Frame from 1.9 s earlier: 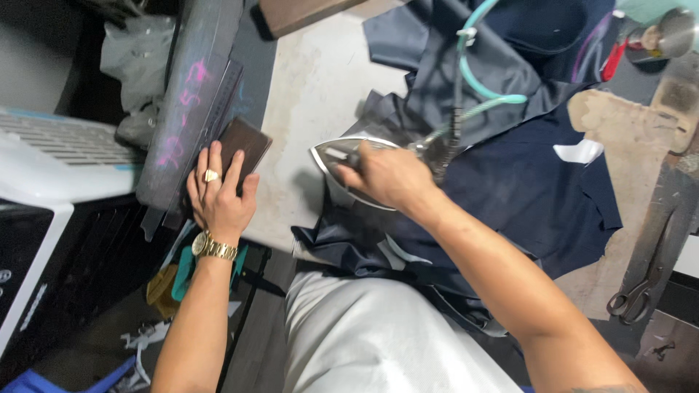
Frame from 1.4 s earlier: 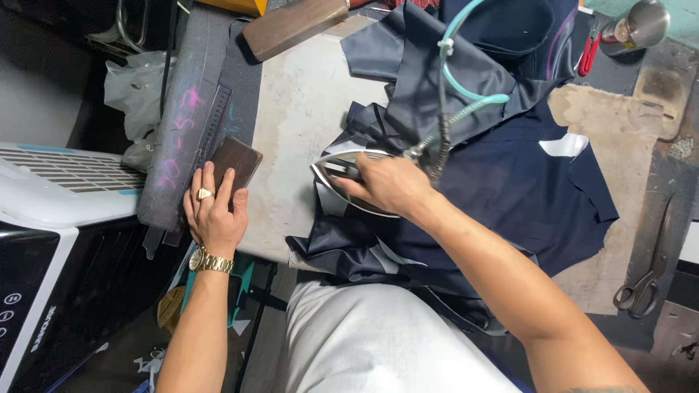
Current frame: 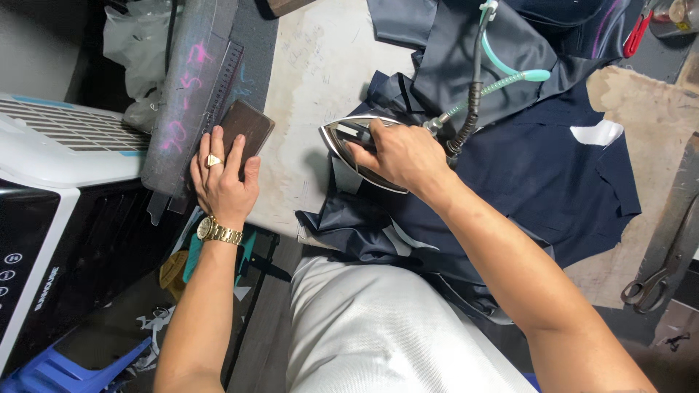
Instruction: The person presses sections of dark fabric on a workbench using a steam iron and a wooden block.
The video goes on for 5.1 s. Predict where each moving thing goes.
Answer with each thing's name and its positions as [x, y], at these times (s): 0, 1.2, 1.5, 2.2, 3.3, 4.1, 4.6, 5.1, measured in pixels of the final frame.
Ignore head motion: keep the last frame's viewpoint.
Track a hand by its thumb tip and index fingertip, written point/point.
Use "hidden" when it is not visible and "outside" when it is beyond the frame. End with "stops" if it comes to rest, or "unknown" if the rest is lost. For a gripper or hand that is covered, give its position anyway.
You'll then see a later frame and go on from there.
steam iron with teal hose: [374, 152] [388, 177] [399, 172] [373, 156] stops
right hand: [351, 149]/[382, 145] [368, 191]/[394, 178] [385, 173]/[417, 168] [354, 153]/[384, 149] [351, 160]/[380, 153] [344, 153]/[374, 145] stops

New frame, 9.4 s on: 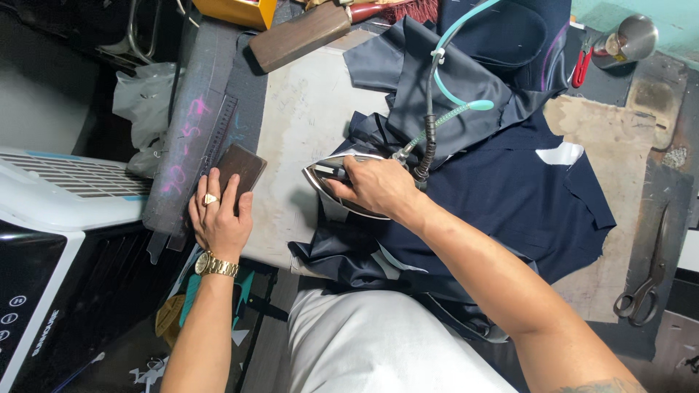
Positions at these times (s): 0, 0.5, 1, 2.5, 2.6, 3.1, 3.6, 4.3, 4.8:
steam iron with teal hose: [353, 184] [405, 203] [388, 194] [367, 199] [367, 201] [375, 205] [372, 185] [354, 184] [367, 189]
right hand: [330, 183]/[355, 177] [391, 205]/[416, 198] [373, 195]/[402, 193] [350, 211]/[374, 199] [351, 215]/[374, 203] [358, 215]/[383, 203] [358, 186]/[387, 181] [333, 185]/[360, 179] [347, 188]/[374, 183]

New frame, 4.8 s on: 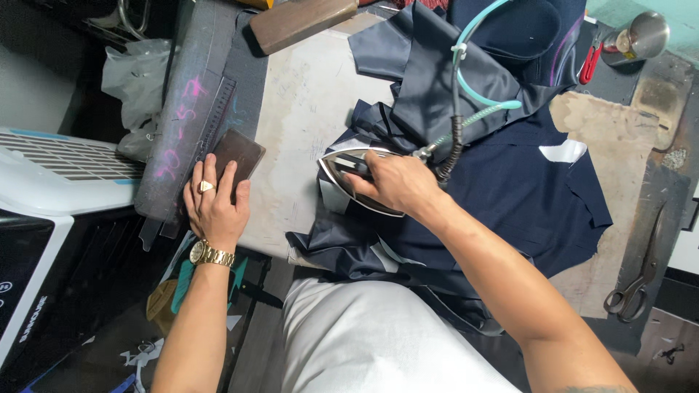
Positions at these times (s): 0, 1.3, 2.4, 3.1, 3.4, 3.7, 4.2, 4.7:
steam iron with teal hose: [369, 179] [366, 178] [350, 171] [361, 173] [372, 178] [359, 171] [391, 180] [599, 259]
small dark wooden block: [228, 170] [228, 170] [228, 170] [228, 170] [228, 170] [228, 170] [275, 159] [386, 183]
left hand: [247, 180]/[233, 163] [247, 179]/[232, 162] [245, 178]/[231, 162] [245, 178]/[233, 161] [244, 177]/[232, 160] [246, 178]/[226, 158] [287, 180]/[283, 145] [385, 205]/[407, 183]
right hand: [349, 178]/[376, 174] [345, 177]/[375, 174] [329, 171]/[356, 165] [339, 173]/[366, 167] [352, 180]/[379, 174] [336, 173]/[363, 168] [368, 177]/[391, 175] [619, 231]/[625, 258]

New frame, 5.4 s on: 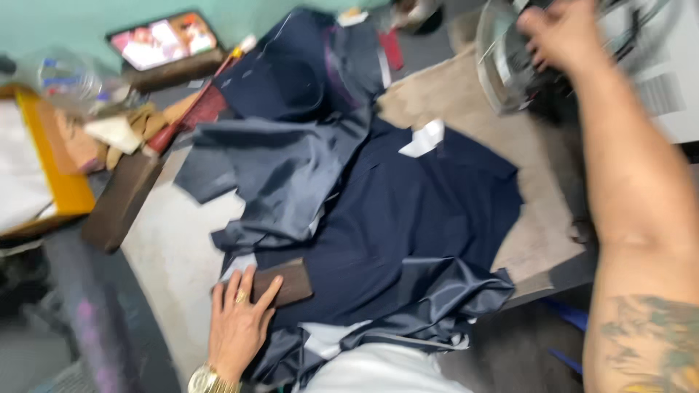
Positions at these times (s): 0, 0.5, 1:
left hand: [271, 309]/[279, 278] [278, 300]/[284, 272] [252, 307]/[241, 283]

